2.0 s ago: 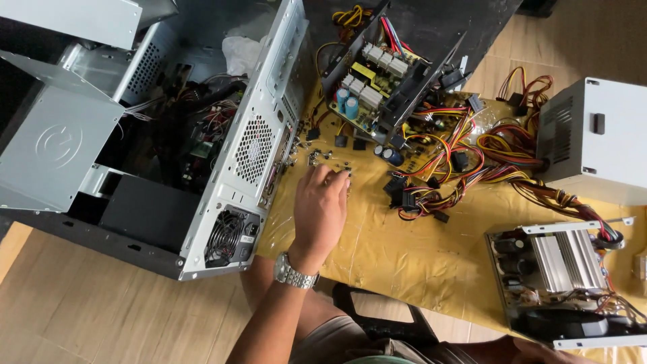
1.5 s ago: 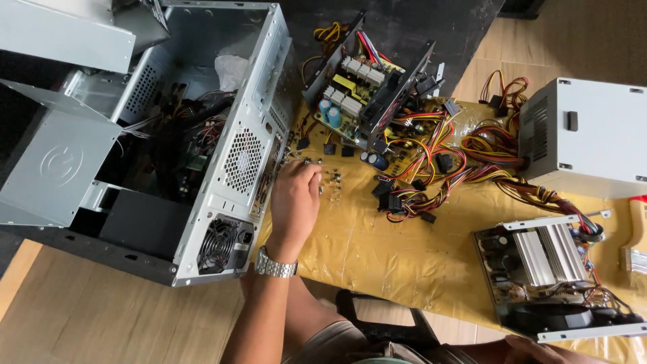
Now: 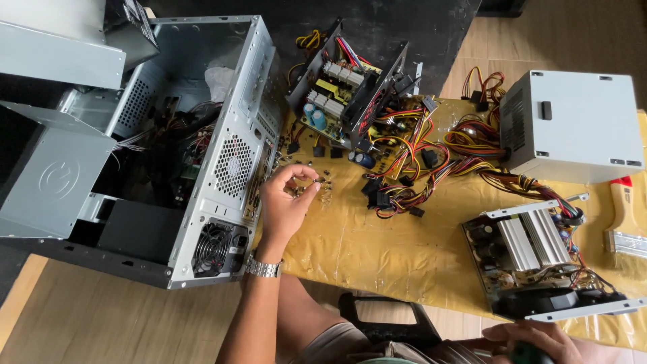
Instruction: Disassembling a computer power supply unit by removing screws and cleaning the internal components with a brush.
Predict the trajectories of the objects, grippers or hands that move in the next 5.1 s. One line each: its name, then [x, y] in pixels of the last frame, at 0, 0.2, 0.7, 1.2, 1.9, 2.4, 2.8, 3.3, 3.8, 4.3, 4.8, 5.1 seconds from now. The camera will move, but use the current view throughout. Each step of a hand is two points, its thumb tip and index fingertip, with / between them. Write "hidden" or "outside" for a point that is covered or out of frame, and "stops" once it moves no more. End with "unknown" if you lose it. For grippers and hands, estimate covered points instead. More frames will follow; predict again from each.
green-handled screwdriver: [526, 353] [526, 352] [556, 347] outside [600, 338] [607, 307] [591, 295] [579, 293] [570, 286] [560, 277] [555, 263] [572, 282]
open power supply with silver heatsinks: [539, 261] [539, 261] [539, 261] [539, 261] [539, 261] [539, 261] [539, 261] [534, 256] [538, 256] [534, 252] [541, 240] [543, 241]
small screw: [320, 180] [321, 179] [394, 261] [450, 300] [460, 297] [515, 282] [506, 273] [502, 271] [502, 269] hidden hidden hidden
left hand: [317, 187]/[315, 176] [317, 184]/[317, 175] [388, 270]/[374, 254] [448, 311]/[434, 297] [480, 309]/[473, 286] [498, 308]/[492, 248] [511, 310]/[491, 231] [506, 304]/[493, 234] [507, 306]/[495, 235] [511, 306]/[499, 234] [538, 283]/[546, 258] [539, 288]/[566, 269]
right hand: outside/[503, 335] [501, 363]/[503, 336] outside/[616, 338] outside/[590, 361] outside [644, 341]/outside [613, 321]/outside [597, 318]/outside [585, 303]/[639, 272] [546, 288]/[591, 242] [541, 267]/[567, 226] [535, 298]/[570, 257]

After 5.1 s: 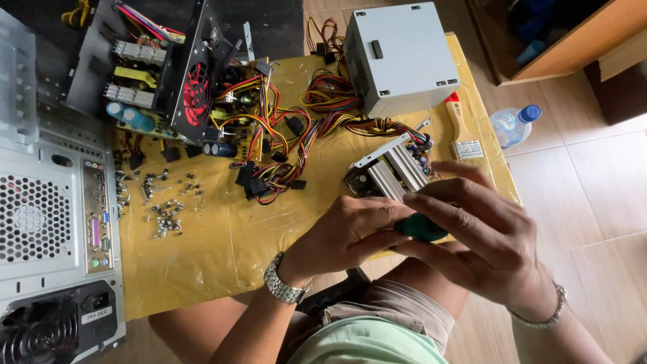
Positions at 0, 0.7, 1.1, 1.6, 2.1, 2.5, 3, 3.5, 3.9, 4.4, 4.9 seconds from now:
green-handled screwdriver: [418, 226] [422, 217] [422, 224] [415, 235] [413, 222] [417, 227] [422, 223] [429, 217] [545, 225] [420, 308] [536, 272]
open power supply with silver heatsinks: [398, 187] [404, 188] [408, 191] [405, 187] [405, 189] [404, 183] [406, 181] [408, 200] [402, 201] [381, 214] [375, 198]
left hand: [398, 238]/[416, 211] [419, 243]/[421, 203] [407, 252]/[417, 238] [400, 249]/[413, 229] [402, 241]/[419, 208] [419, 244]/[420, 215] [407, 234]/[433, 193] [408, 258]/[373, 188] [402, 256]/[389, 240] [306, 245]/[316, 197] [410, 247]/[424, 165]
right hand: [395, 251]/[409, 203] [401, 232]/[432, 200] [410, 269]/[391, 228] [411, 259]/[396, 217] [406, 241]/[407, 198] [389, 243]/[420, 213] [395, 229]/[411, 205] [412, 232]/[440, 194] [524, 215]/[554, 169] [406, 324]/[403, 274] [554, 277]/[531, 235]

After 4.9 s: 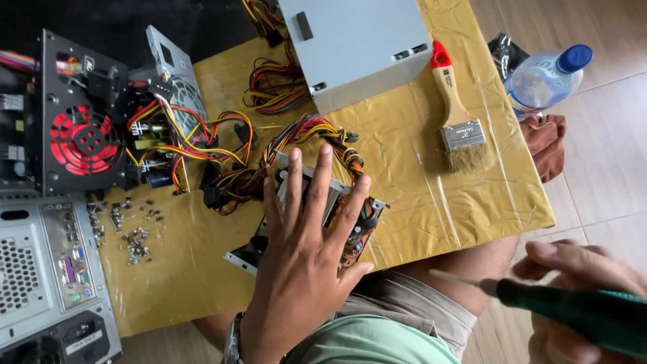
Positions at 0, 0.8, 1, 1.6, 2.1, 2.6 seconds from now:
green-handled screwdriver: [541, 300] [442, 223] [440, 221] [441, 225] [428, 226] [428, 224]
open power supply with silver heatsinks: [308, 224] [308, 209] stops
left hand: [373, 266]/[368, 175] [352, 228]/[370, 168] [353, 230]/[368, 168] [368, 230]/[367, 170] stops
right hand: [558, 317]/[548, 242] [445, 251]/[495, 222] [458, 255]/[486, 210] [443, 261]/[481, 218] [419, 254]/[466, 219] [416, 257]/[461, 216]

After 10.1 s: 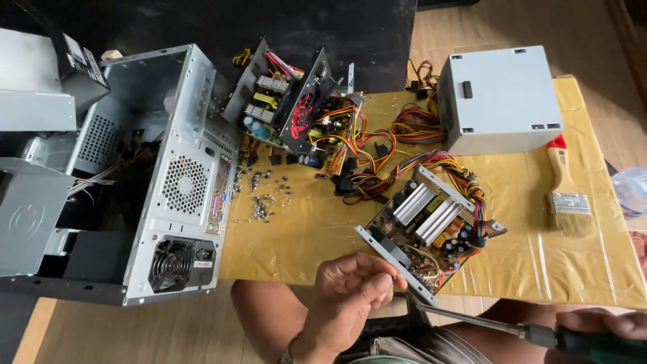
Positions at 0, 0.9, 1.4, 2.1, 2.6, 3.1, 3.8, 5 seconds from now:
green-handled screwdriver: hidden [549, 329] [535, 290] [634, 275] [578, 250] [548, 238] [544, 226] [580, 218]
open power supply with silver heatsinks: [427, 231] [427, 231] [427, 231] [429, 228] [439, 226] [429, 227] [442, 235] [453, 238]
small screw: [396, 284] [415, 293] [414, 293] [514, 239] [514, 227] hidden hidden hidden
left hand: [385, 283]/[391, 275] [412, 299]/[414, 294] [410, 297]/[413, 288] [455, 302]/[433, 250] [508, 319]/[454, 232] [474, 287]/[454, 221] [515, 250]/[518, 200] [532, 241]/[545, 217]

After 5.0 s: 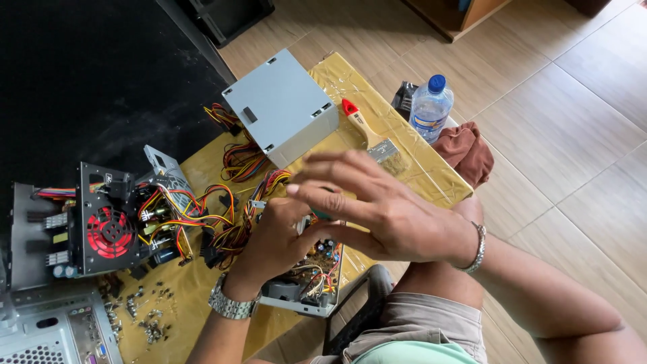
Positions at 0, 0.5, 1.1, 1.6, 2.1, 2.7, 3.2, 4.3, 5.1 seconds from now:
green-handled screwdriver: [321, 211] [313, 218] [323, 206] [339, 206] [338, 208] [347, 203] [340, 210] hidden [375, 222]
open power supply with silver heatsinks: [299, 257] [300, 258] [300, 258] [294, 255] [292, 249] [303, 246] [304, 250] [282, 208] [287, 215]
left hand: [340, 229]/[340, 200] [333, 235]/[335, 203] [335, 230]/[336, 203] [369, 264]/[324, 246] [351, 236]/[321, 206] [341, 222]/[321, 199] [346, 231]/[325, 203] [316, 235]/[337, 185] [315, 224]/[319, 214]
right hand: [308, 240]/[291, 191] [306, 242]/[284, 203] [323, 234]/[302, 206] [329, 239]/[307, 201] [343, 232]/[313, 206] [335, 214]/[316, 199] [343, 215]/[334, 203] [348, 208]/[345, 202] [381, 213]/[407, 208]

